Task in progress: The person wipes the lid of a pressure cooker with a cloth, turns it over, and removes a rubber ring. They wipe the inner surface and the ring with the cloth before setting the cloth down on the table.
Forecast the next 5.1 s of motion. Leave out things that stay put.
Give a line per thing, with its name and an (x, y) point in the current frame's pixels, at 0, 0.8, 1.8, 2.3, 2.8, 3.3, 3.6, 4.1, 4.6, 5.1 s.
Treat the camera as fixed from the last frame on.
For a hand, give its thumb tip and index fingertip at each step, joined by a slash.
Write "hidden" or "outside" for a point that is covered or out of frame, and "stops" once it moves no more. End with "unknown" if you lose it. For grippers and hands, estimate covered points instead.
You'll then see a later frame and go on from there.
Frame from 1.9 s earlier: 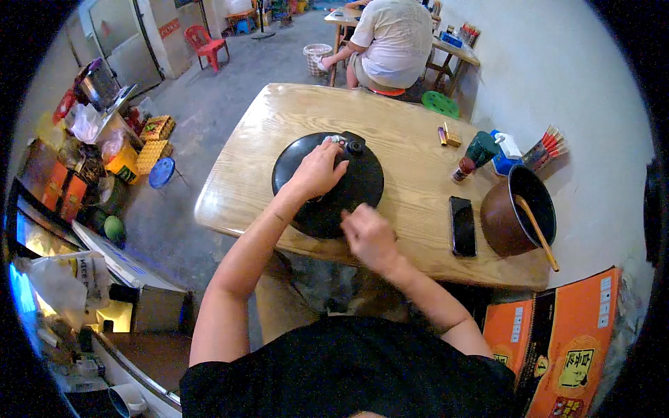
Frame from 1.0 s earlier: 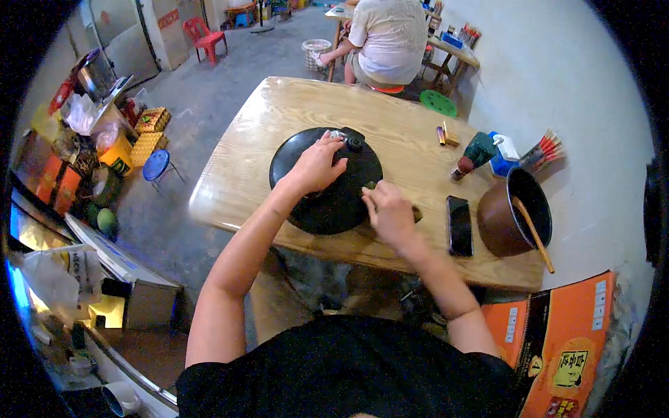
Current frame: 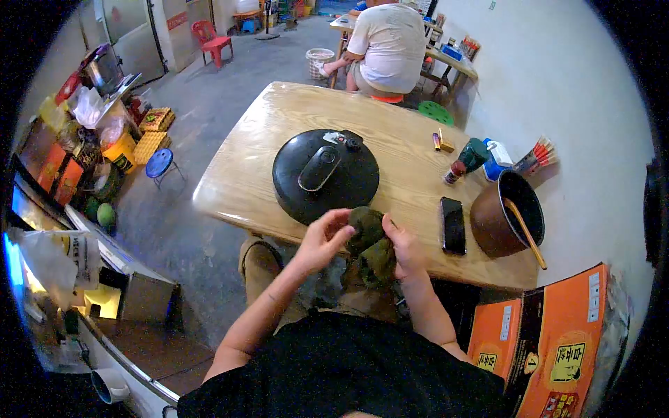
dark green cloth: (372, 247) (364, 265) (352, 195) (362, 191) (394, 181) (363, 175) (368, 210) (370, 214) (369, 221) (410, 194)
left hand: (351, 225)/(353, 215) (361, 231)/(355, 226) (338, 164)/(339, 145) (339, 163)/(340, 146) (338, 164)/(340, 146) (339, 163)/(339, 146) (338, 163)/(339, 146) (337, 163)/(339, 147) (338, 161)/(340, 147) (326, 150)/(323, 133)
right hand: (384, 212)/(367, 213) (354, 258)/(350, 243) (364, 202)/(352, 191) (374, 200)/(365, 183) (376, 176)/(370, 165) (375, 183)/(362, 170) (347, 220)/(336, 206) (356, 221)/(344, 208) (343, 225)/(333, 213) (413, 162)/(417, 164)

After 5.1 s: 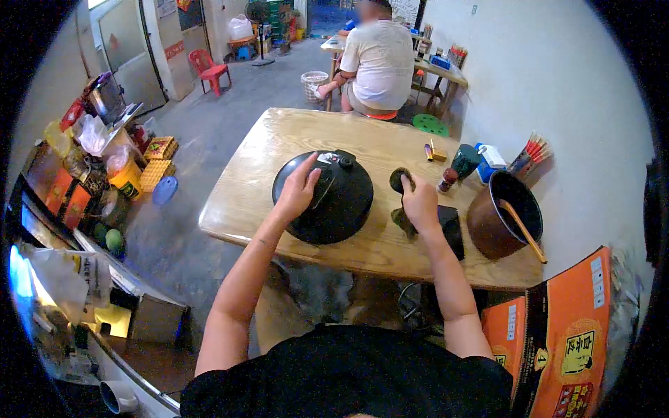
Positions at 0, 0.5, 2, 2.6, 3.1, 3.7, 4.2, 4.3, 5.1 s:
black pressure cooker lid: (323, 196) (322, 195) (322, 195) (323, 196) (332, 181) (321, 193) (314, 192) (312, 194) (306, 202)
dark green cloth: (402, 204) (370, 204) (349, 233) (395, 214) stops
left hand: (319, 169)/(315, 154) (324, 172)/(317, 160) (329, 180)/(321, 163) (335, 190)/(319, 162) (327, 156)/(312, 146) (312, 189)/(321, 189) (293, 193)/(301, 192) (281, 191)/(287, 189) (260, 215)/(253, 201)
right hand: (402, 173)/(407, 175) (335, 204)/(334, 189) (316, 247)/(302, 230) (377, 200)/(379, 197) (413, 191)/(404, 192) stops

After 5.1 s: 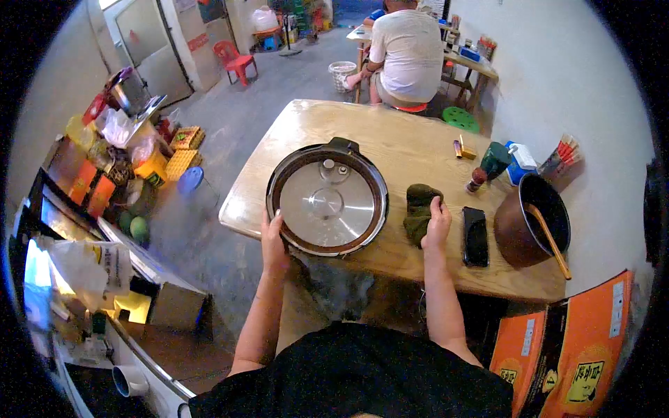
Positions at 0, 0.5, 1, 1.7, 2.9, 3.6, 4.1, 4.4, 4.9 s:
dark green cloth: (420, 212) (407, 175) (335, 214) (358, 217) (349, 239) (366, 225) (361, 226) (359, 228) (381, 233)
left hand: (279, 212)/(273, 197) (278, 204)/(274, 187) (279, 205)/(274, 186) (285, 205)/(279, 183) stops
right hand: (438, 193)/(430, 192) (416, 149)/(410, 150) (315, 236)/(294, 222) (365, 246)/(340, 244) (336, 275)/(326, 259) (359, 251)/(354, 246) (365, 253)/(359, 246) (348, 258)/(342, 251) (382, 239)/(381, 238)

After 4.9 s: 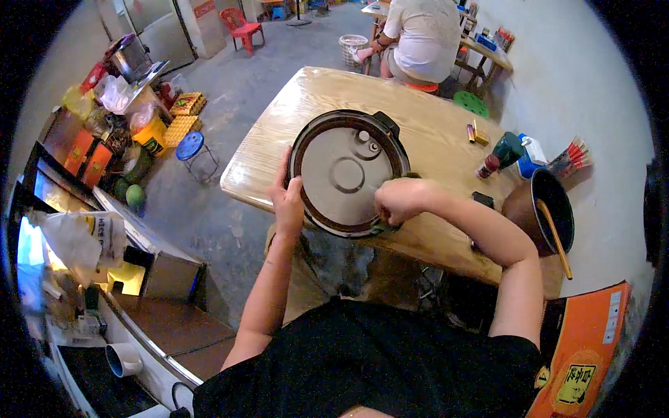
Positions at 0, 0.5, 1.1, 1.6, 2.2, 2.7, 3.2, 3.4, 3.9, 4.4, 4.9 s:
dark green cloth: (392, 209) (366, 205) (346, 224) (328, 187) (329, 185) (359, 223) (422, 155) (367, 145) (391, 168) (399, 184) (400, 184)
left hand: (298, 174)/(290, 144) (270, 164)/(289, 145) (280, 161)/(296, 144) (304, 165)/(297, 146) (300, 166)/(293, 149) (299, 161)/(297, 145) (308, 164)/(301, 142) (303, 171)/(296, 145) (306, 173)/(298, 144) stops
right hand: (393, 216)/(391, 215) (313, 202)/(313, 196) (319, 211)/(320, 208) (306, 141)/(307, 143) (310, 135)/(311, 137) (354, 225)/(355, 222) (367, 116)/(371, 112) (323, 137)/(320, 134) (385, 138)/(386, 137) (403, 161)/(403, 155) (403, 155)/(401, 146)

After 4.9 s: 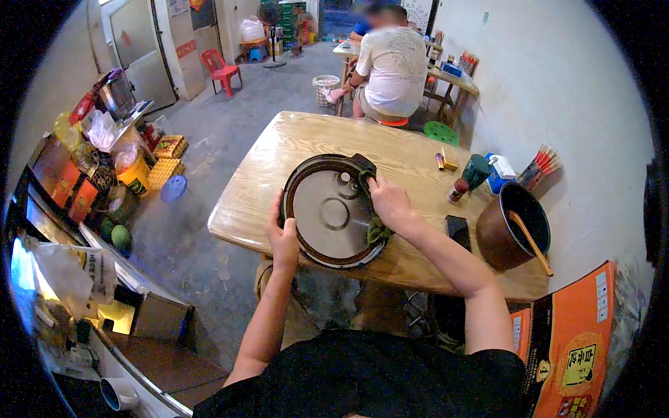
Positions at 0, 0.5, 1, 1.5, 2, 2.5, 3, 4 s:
dark green cloth: (376, 217) (377, 234) (369, 271) (357, 217) (339, 210) (372, 225) (371, 226) (374, 220)
right hand: (376, 190)/(374, 182) (388, 217)/(390, 218) (358, 247)/(367, 251) (310, 220)/(301, 209) (346, 206)/(344, 196) (377, 236)/(358, 237) (334, 256)/(325, 251) (351, 238)/(334, 230)

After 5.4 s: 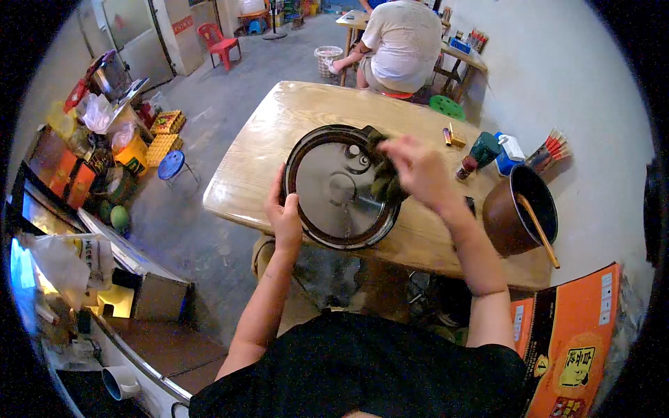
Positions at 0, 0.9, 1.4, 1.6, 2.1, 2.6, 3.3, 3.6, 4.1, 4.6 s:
black pressure cooker lid: (342, 187) (341, 188) (341, 188) (341, 188) (327, 182) (325, 183) (325, 183) (326, 183) (316, 168) (318, 169)
dark green cloth: (386, 172) (396, 204) (389, 210) (393, 205) (420, 202) (365, 203) (386, 209) (349, 229) (428, 209) (382, 254)
left hand: (293, 191)/(286, 162) (293, 193)/(285, 164) (291, 194)/(283, 165) (291, 196)/(283, 166) (278, 190)/(268, 161) (274, 199)/(264, 169) (277, 194)/(267, 165) (275, 194)/(267, 164) (269, 183)/(259, 147) (266, 186)/(259, 148)
right hand: (393, 150)/(385, 144) (353, 223)/(350, 219) (354, 228)/(334, 222) (373, 232)/(359, 231) (432, 169)/(425, 155) (346, 238)/(319, 227) (352, 213)/(349, 208) (312, 213)/(308, 208) (433, 155)/(438, 142) (366, 260)/(359, 256)

